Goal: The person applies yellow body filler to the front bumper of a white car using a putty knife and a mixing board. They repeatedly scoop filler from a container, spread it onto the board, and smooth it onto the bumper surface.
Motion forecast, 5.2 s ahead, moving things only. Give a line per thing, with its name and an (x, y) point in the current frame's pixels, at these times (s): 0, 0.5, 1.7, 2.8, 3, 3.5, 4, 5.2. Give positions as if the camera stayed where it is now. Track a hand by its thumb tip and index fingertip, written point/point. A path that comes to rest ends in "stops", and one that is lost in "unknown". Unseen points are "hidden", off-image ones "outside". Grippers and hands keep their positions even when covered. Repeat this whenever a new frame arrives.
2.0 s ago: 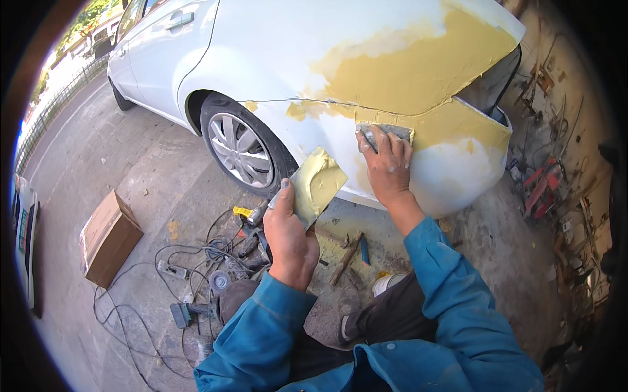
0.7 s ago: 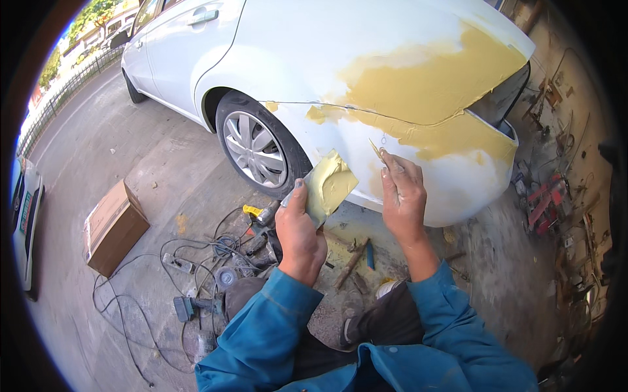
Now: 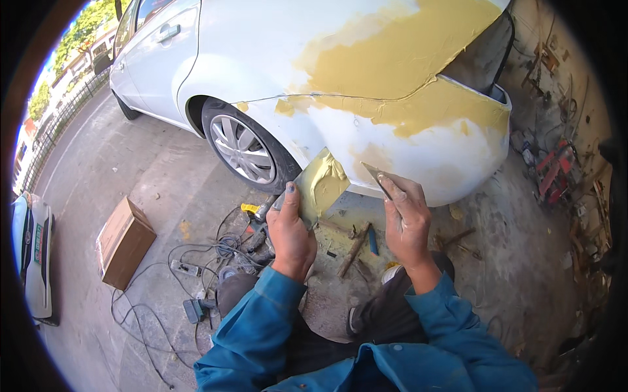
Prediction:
metal mixing board with yellow filler: (319, 186) (298, 178) (306, 186) (308, 189) (309, 189) (333, 192) (337, 198) (319, 195)
metal putty spreader: (386, 180) (374, 185) (438, 105) (455, 86) (465, 98) (449, 172) (373, 212) (507, 136)
left hand: (287, 186)/(304, 181) (267, 182)/(287, 181) (276, 184)/(291, 180) (281, 186)/(294, 180) (280, 186)/(294, 179) (299, 187)/(315, 179) (305, 193)/(323, 184) (291, 187)/(306, 184)
right hand: (382, 201)/(374, 180) (378, 208)/(362, 195) (435, 134)/(416, 119) (457, 115)/(437, 103) (467, 128)/(449, 115) (449, 183)/(447, 163) (380, 220)/(376, 200) (517, 124)/(510, 121)

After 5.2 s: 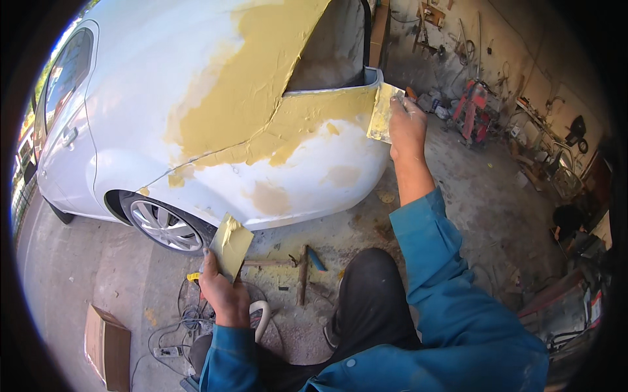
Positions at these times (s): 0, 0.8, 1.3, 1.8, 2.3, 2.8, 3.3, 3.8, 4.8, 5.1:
metal mixing board with yellow filler: (231, 248) (232, 249) (236, 247) (235, 247) (240, 244) (229, 245) (230, 245) (226, 246) (224, 245) (217, 246)
metal putty spreader: (387, 113) (374, 124) (369, 109) (308, 124) (286, 188) (300, 175) (297, 133) (265, 157) (237, 204) (254, 235)
left hand: (204, 251)/(217, 242) (205, 251)/(218, 244) (209, 248)/(222, 240) (209, 249)/(222, 241) (210, 249)/(224, 236) (200, 250)/(213, 235) (200, 252)/(213, 237) (195, 255)/(207, 238) (198, 255)/(206, 241) (192, 255)/(202, 242)
right hand: (392, 96)/(386, 96) (373, 118)/(376, 116) (357, 111)/(369, 101) (296, 137)/(310, 110) (290, 195)/(286, 184) (311, 190)/(299, 169) (294, 152)/(289, 125) (262, 176)/(258, 153) (240, 202)/(232, 195) (260, 243)/(244, 229)

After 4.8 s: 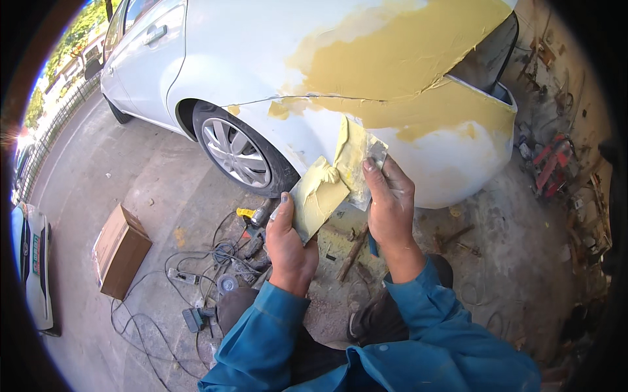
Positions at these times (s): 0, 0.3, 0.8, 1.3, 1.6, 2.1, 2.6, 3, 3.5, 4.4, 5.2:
metal mixing board with yellow filler: (316, 198) (308, 196) (292, 190) (243, 194) (234, 200) (225, 204) (225, 207) (217, 210) (216, 209) (210, 212) (211, 211)
metal putty spreader: (359, 162) (359, 201) (314, 219) (336, 116) (338, 110) (344, 115) (327, 119) (324, 114) (345, 132) (319, 119) (283, 119)
left hand: (282, 197)/(296, 186) (275, 195)/(291, 186) (261, 199)/(281, 196) (211, 202)/(227, 190) (202, 209)/(217, 194) (193, 211)/(210, 199) (192, 213)/(206, 199) (186, 218)/(201, 204) (186, 216)/(201, 204) (180, 215)/(193, 206) (181, 216)/(194, 206)
right hand: (366, 161)/(357, 150) (361, 211)/(352, 190) (335, 235)/(314, 222) (332, 130)/(312, 115) (328, 125)/(312, 108) (334, 131)/(318, 116) (318, 135)/(303, 118) (311, 129)/(299, 116) (339, 146)/(336, 124) (305, 133)/(311, 110) (277, 134)/(276, 115)

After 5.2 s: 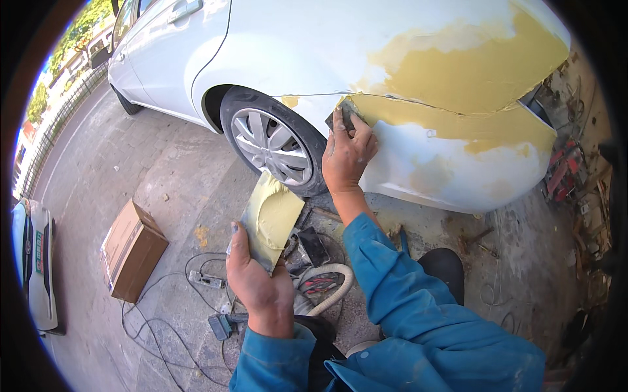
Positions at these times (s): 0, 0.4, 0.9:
metal mixing board with yellow filler: (271, 220) (288, 212) (332, 196)
metal putty spreader: (341, 117) (330, 148) (374, 180)
left hand: (233, 226)/(247, 213) (251, 219)/(265, 205) (293, 202)/(310, 187)
right hand: (333, 132)/(335, 111) (339, 160)/(334, 141) (379, 201)/(373, 177)

